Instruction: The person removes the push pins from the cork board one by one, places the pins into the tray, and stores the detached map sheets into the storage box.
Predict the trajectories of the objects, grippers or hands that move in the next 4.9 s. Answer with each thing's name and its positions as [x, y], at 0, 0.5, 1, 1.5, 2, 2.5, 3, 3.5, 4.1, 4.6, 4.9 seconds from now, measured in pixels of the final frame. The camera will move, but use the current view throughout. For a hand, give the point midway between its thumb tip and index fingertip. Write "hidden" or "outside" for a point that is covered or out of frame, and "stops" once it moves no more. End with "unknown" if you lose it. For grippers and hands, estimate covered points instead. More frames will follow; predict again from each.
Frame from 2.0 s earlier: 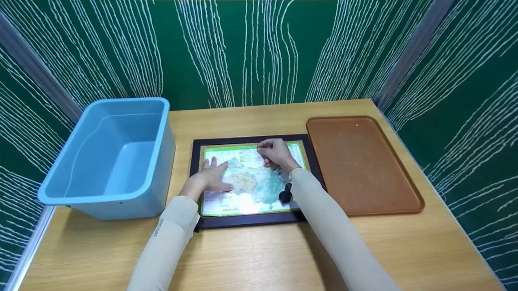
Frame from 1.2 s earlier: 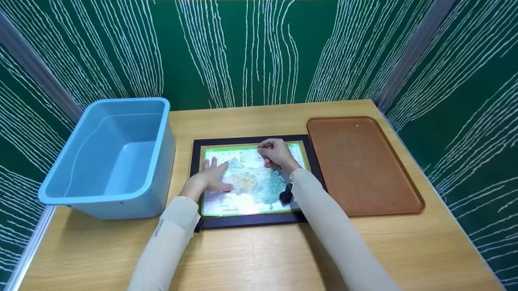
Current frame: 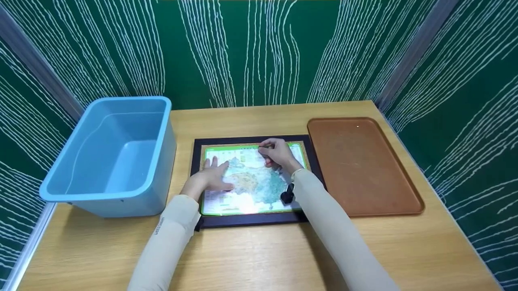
right hand: [269, 147] [269, 147] [270, 147] [272, 147] [272, 147] [276, 147] [298, 140] [336, 135] [365, 140] [364, 147] [364, 147]

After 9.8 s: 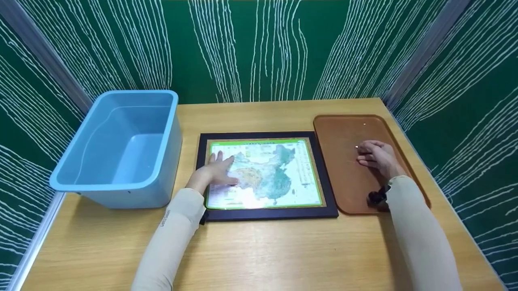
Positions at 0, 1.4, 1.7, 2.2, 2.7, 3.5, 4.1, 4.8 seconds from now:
right hand: [372, 142] [330, 148] [330, 149] [333, 144] [334, 142] [331, 143] [321, 156] [320, 154]

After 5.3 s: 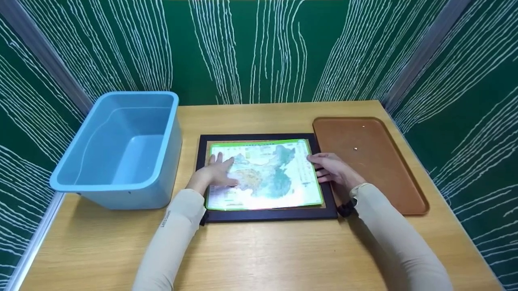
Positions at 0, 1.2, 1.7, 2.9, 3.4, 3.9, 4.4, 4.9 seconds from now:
left hand: [247, 167] [245, 163] [233, 153] [228, 157] [228, 158] [227, 158] [232, 169] [231, 168]

